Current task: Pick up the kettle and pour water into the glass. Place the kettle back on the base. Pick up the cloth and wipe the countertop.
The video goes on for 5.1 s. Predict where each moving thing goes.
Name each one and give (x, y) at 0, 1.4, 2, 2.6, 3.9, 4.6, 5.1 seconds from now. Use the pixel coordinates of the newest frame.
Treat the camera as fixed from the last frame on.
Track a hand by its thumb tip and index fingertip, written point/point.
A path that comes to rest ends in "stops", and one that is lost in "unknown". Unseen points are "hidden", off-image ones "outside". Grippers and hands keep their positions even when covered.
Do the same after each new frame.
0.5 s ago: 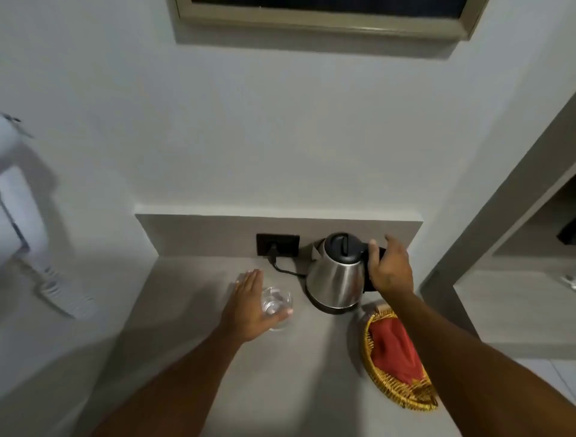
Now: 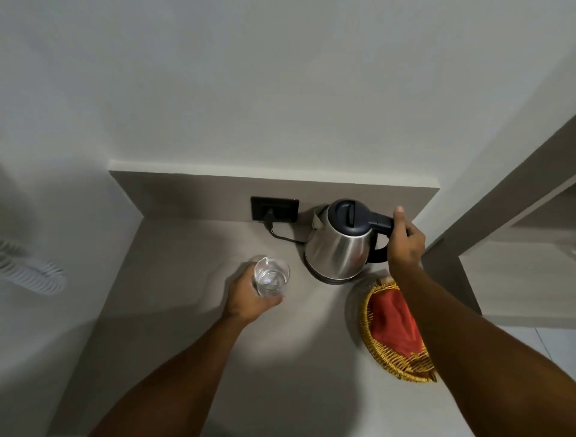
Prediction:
stainless steel kettle with black handle: (342, 241) (313, 216) (308, 206) (308, 215) (342, 241) stops
red cloth: (394, 322) (394, 322) (394, 322) (394, 322) (394, 322) (390, 304) (349, 290)
left hand: (285, 302)/(268, 264) (282, 300)/(267, 270) (284, 299)/(266, 268) (285, 298)/(268, 268) (285, 299)/(269, 262) (274, 304)/(251, 266) (274, 304)/(253, 269)
right hand: (401, 209)/(386, 232) (271, 229)/(298, 221) (262, 225)/(287, 215) (268, 228)/(296, 222) (396, 220)/(385, 231) (371, 306)/(393, 293) (333, 296)/(354, 275)

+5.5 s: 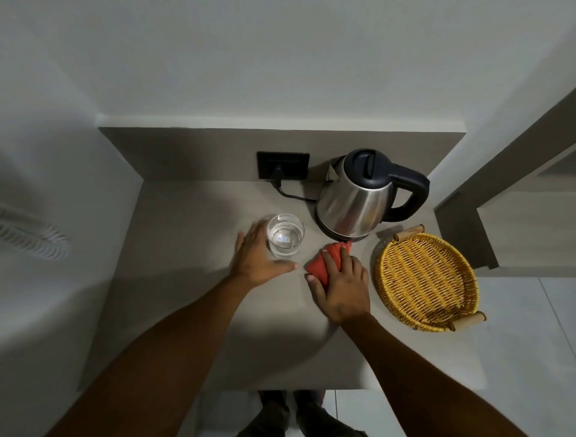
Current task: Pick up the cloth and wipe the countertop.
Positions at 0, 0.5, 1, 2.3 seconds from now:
clear drinking glass: (285, 236) (266, 220) (251, 211) (285, 243)
red cloth: (328, 263) (282, 269) (303, 276) (370, 254)
left hand: (299, 264)/(276, 220) (287, 238)/(265, 207) (269, 232)/(246, 199) (302, 265)/(283, 230)
right hand: (311, 273)/(327, 250) (264, 286)/(268, 258) (287, 292)/(295, 265) (355, 262)/(370, 241)

